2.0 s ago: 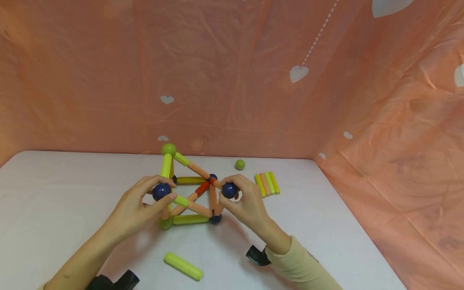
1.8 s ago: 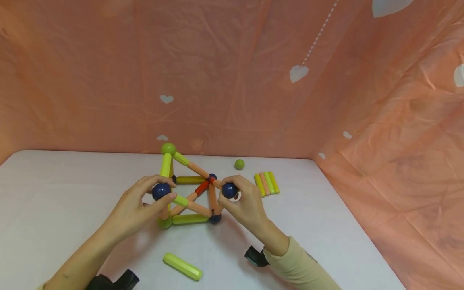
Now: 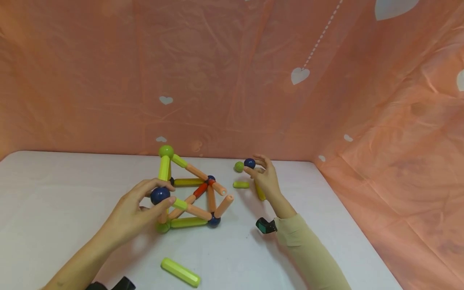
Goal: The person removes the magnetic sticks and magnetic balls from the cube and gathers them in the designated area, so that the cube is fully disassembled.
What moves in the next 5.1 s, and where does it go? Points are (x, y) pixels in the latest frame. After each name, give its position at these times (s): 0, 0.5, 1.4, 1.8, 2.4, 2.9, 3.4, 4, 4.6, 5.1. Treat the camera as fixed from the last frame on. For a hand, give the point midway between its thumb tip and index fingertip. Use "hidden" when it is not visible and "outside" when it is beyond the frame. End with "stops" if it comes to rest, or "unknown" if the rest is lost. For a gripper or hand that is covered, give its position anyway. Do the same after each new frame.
long lime green magnetic stick: (181, 272) (181, 272) (181, 272) (181, 272) (181, 272) (181, 272) (181, 273) (210, 252) (249, 216) (263, 190)
right hand: (245, 161) (246, 156) (248, 161) (248, 166) (227, 217) (195, 254) (182, 273) (212, 252) (248, 216) (263, 191)

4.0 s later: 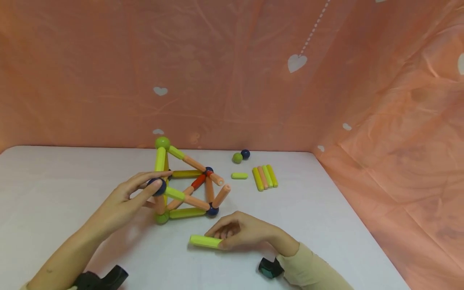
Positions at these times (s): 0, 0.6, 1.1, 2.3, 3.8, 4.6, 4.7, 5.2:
long lime green magnetic stick: (208, 242) (247, 207) (261, 181) (277, 175) stops
long peach magnetic stick: (221, 196) (221, 196) (221, 196) (221, 196) (225, 196) (267, 170) (272, 169) (282, 169)
right hand: (211, 243) (247, 207) (262, 182) (277, 174) (212, 208) (263, 173) (268, 172) (281, 170)

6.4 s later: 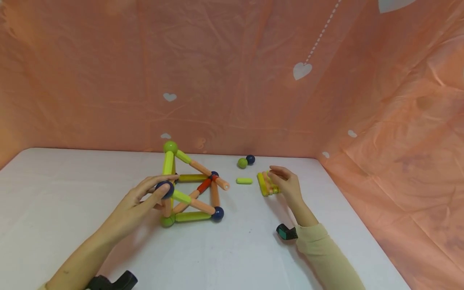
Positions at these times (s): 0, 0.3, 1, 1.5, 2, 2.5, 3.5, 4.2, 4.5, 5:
long peach magnetic stick: (223, 184) (223, 184) (222, 184) (225, 170) (241, 172) (264, 176) (290, 179) stops
right hand: (267, 171) (247, 175) (219, 182) (216, 175) (237, 172) (260, 173) (289, 176) (284, 172) (263, 169) (237, 172)

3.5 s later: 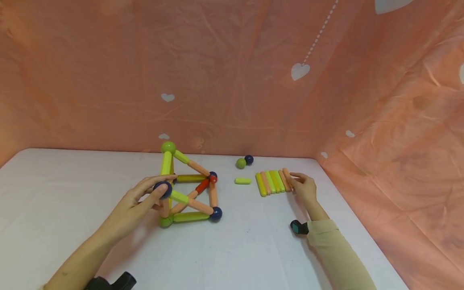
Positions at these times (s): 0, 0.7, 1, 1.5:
right hand: (287, 176) (283, 172) (262, 169) (235, 172)

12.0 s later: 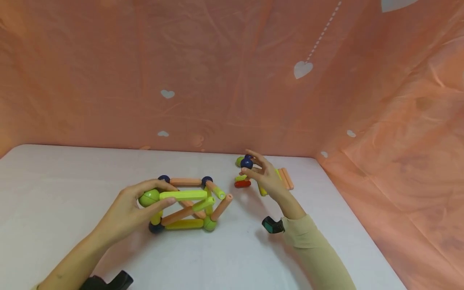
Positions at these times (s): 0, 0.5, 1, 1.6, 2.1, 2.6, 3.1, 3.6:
dark blue magnetic ball: (246, 164) (253, 153) (257, 153) (257, 158) stops
right hand: (240, 161) (250, 152) (256, 152) (257, 156) (253, 164) (234, 192) (218, 212) (210, 220)

